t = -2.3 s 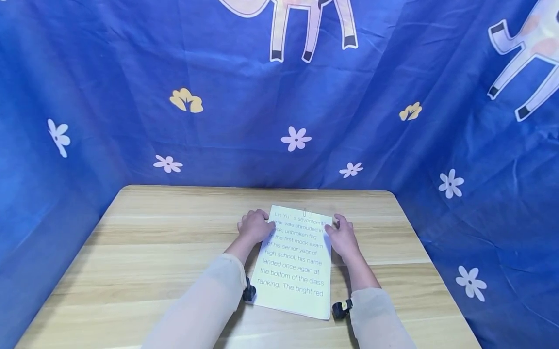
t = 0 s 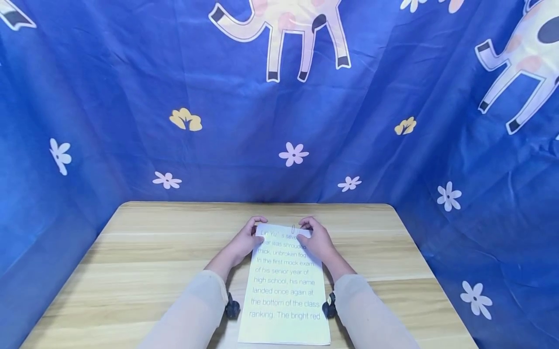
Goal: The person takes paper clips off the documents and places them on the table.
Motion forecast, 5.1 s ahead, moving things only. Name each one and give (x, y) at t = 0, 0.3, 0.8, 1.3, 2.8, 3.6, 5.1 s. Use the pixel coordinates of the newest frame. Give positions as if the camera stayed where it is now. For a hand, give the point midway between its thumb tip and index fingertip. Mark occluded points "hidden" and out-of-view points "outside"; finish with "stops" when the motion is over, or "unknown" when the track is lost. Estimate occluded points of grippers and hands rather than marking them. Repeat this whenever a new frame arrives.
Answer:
pale paper clip: hidden hidden (304, 231) (306, 232) (348, 235) (344, 239) hidden
right hand: (284, 231) (283, 231) (283, 231) (284, 231) (329, 236) (328, 239) (310, 219)

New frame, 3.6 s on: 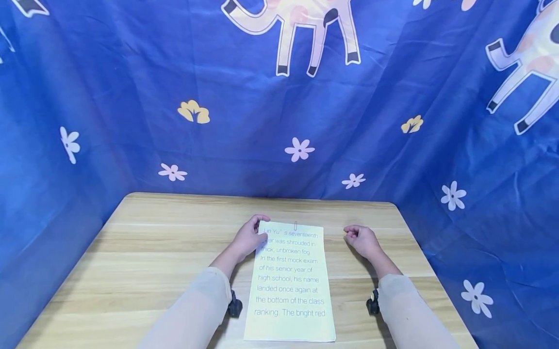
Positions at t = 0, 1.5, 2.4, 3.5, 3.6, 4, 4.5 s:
dark paper clip: (295, 226) (295, 226) (297, 227) (297, 226) (297, 226) (299, 226) (309, 220)
right hand: (331, 235) (313, 215) (283, 225) (281, 226) (281, 226) (283, 224) (290, 219)

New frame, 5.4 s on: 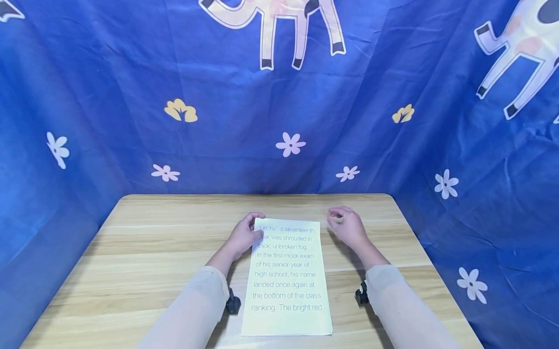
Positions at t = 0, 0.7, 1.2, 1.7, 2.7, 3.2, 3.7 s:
dark paper clip: (335, 218) (347, 225) (347, 228) (346, 229) (344, 228) hidden hidden
right hand: (314, 216) (329, 221) (331, 228) (330, 229) (332, 218) (318, 222) (307, 229)

